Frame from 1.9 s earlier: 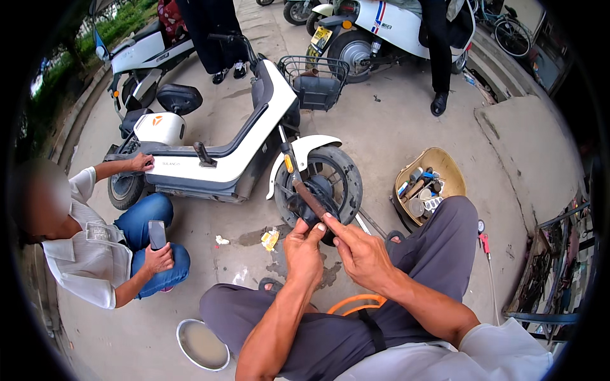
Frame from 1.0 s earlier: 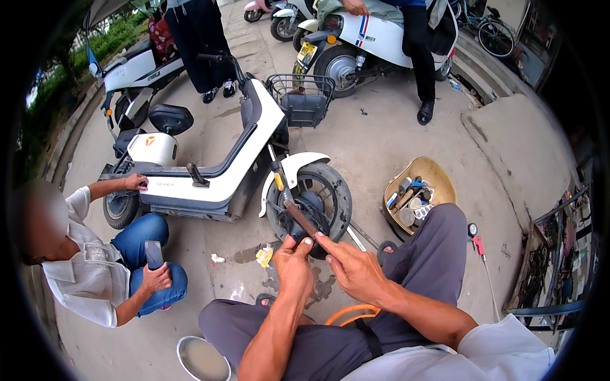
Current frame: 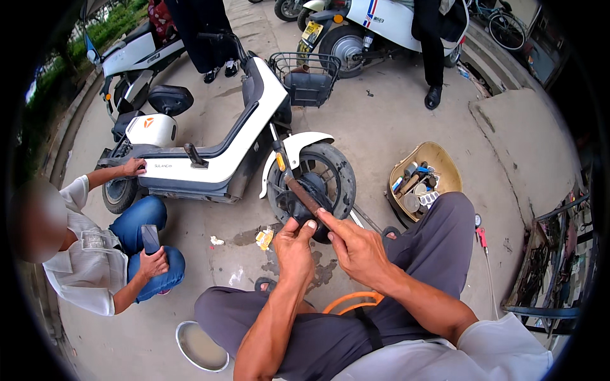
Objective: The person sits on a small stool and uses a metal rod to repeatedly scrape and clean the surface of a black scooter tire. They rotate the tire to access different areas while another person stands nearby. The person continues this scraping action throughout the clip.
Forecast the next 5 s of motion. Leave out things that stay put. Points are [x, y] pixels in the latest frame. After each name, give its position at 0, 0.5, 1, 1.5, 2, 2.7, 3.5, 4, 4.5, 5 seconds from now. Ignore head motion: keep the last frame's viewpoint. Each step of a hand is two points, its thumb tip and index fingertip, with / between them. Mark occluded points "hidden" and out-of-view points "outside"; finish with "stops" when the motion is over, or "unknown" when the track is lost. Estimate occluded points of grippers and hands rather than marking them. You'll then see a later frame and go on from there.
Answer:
rusty metal file: [307, 200] [315, 207] [319, 228] [308, 213] [298, 192] [296, 201] [298, 194] [312, 223] [311, 204] [314, 227]
left hand: [317, 224]/[317, 213] [307, 223]/[306, 212] [311, 229]/[311, 220] [310, 227]/[309, 218] [314, 228]/[313, 220] [307, 228]/[307, 217] stops
right hand: [338, 239]/[328, 212] [346, 250]/[337, 222] [347, 268]/[333, 242] [338, 258]/[327, 230] [333, 234]/[320, 208] [328, 244]/[315, 217] [329, 238]/[319, 209] [337, 264]/[324, 238] [342, 248]/[337, 221] [336, 266]/[327, 237]

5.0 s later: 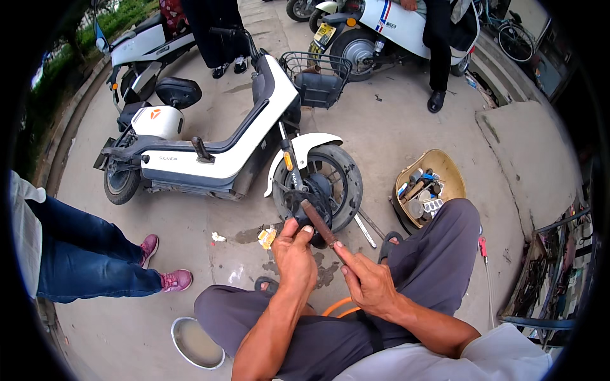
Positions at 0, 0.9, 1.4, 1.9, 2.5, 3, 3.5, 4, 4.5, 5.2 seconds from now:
rusty metal file: [320, 224] [306, 203] [301, 197] [315, 197] [304, 197] [302, 196] [320, 220] [319, 212] [301, 195] [332, 169]
right hand: [341, 263]/[333, 234] [333, 246]/[323, 217] [331, 244]/[323, 217] [341, 246]/[336, 217] [332, 242]/[323, 214] [333, 243]/[323, 216] [344, 261]/[335, 235] [343, 253]/[336, 227] [332, 241]/[322, 212] [339, 191]/[334, 180]

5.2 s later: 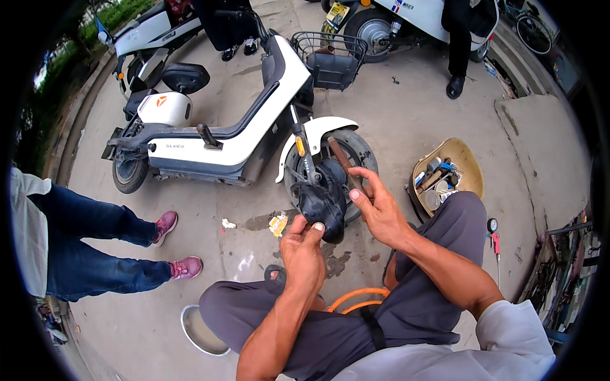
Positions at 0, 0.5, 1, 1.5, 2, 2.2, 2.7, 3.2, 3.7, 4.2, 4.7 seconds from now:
rusty metal file: [345, 164] [337, 155] [323, 165] [327, 158] [333, 193] [320, 191] [328, 201] [335, 215] [319, 186] [332, 201] [339, 214]
left hand: [323, 226]/[320, 209] [319, 214]/[325, 207] [313, 210]/[321, 200] [331, 218]/[329, 203] [326, 215]/[323, 199] [329, 215]/[328, 200] [327, 213]/[325, 198] [329, 214]/[327, 199] [328, 217]/[327, 201] [330, 217]/[329, 202] [332, 217]/[332, 203]
right hand: [352, 188]/[347, 175] [338, 186]/[335, 197] [341, 179]/[327, 191] [340, 182]/[330, 194] [364, 243]/[357, 207] [352, 247]/[345, 210] [354, 253]/[346, 221] [359, 260]/[352, 230] [350, 243]/[342, 211] [356, 253]/[350, 222] [361, 260]/[355, 229]

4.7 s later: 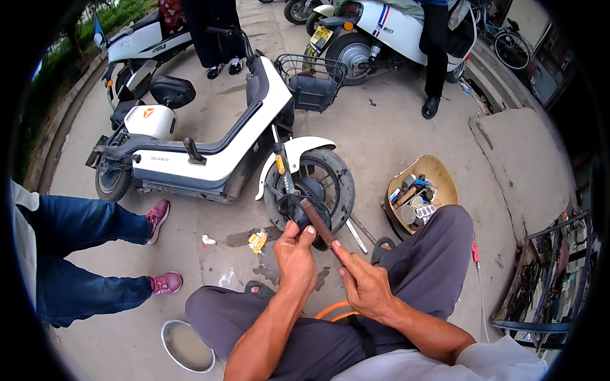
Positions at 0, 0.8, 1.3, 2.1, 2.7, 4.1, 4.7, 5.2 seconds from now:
rusty metal file: [319, 224] [316, 222] [293, 200] [294, 204] [317, 228] [296, 200] [319, 228] [297, 211]
left hand: [313, 228]/[312, 215] [313, 230]/[316, 221] [312, 232]/[314, 220] [310, 233]/[314, 224] [314, 236]/[318, 225] [313, 239]/[314, 226] [313, 237]/[313, 224] [314, 239]/[316, 228]
right hand: [342, 267]/[336, 237] [341, 269]/[331, 240] [328, 248]/[316, 216] [327, 254]/[315, 223] [342, 273]/[330, 246] [326, 249]/[318, 218] [337, 273]/[331, 242] [330, 257]/[320, 225]

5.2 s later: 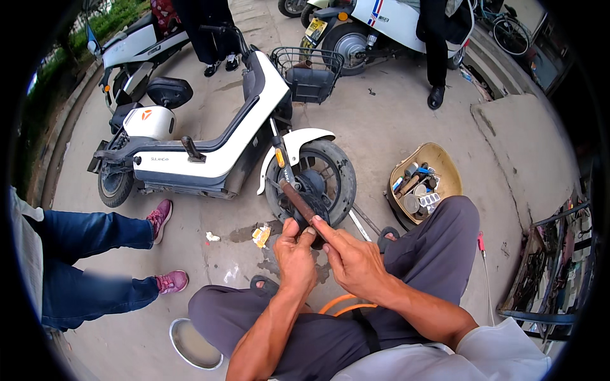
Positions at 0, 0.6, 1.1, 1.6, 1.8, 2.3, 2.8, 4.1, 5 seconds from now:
rusty metal file: [299, 203] [315, 219] [317, 217] [299, 194] [319, 221] [304, 203] [297, 195] [317, 192] [316, 212]
right hand: [334, 249]/[323, 217] [342, 261]/[331, 231] [345, 261]/[335, 231] [332, 241]/[322, 209] [348, 261]/[339, 233] [336, 250]/[326, 219] [331, 246]/[320, 216] [343, 246]/[332, 217] [343, 260]/[335, 231]

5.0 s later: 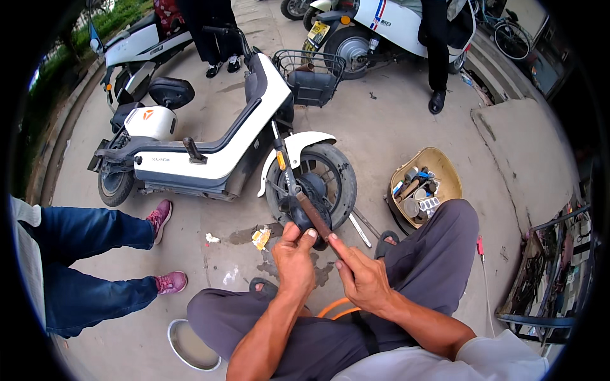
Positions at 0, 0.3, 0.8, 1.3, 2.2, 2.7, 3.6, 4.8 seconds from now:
rusty metal file: [315, 216] [324, 229] [311, 212] [303, 201] [319, 219] [309, 210] [325, 173] [318, 169]
left hand: [315, 234]/[317, 221] [314, 235]/[315, 220] [314, 234]/[313, 219] [311, 234]/[311, 219] [313, 228]/[312, 215] [316, 231]/[314, 221] [315, 227]/[313, 212] [304, 223]/[312, 214]
right hand: [342, 264]/[335, 235] [344, 269]/[336, 241] [337, 260]/[332, 229] [332, 251]/[326, 221] [346, 261]/[340, 232] [334, 255]/[328, 226] [326, 198]/[325, 203] [329, 195]/[326, 208]

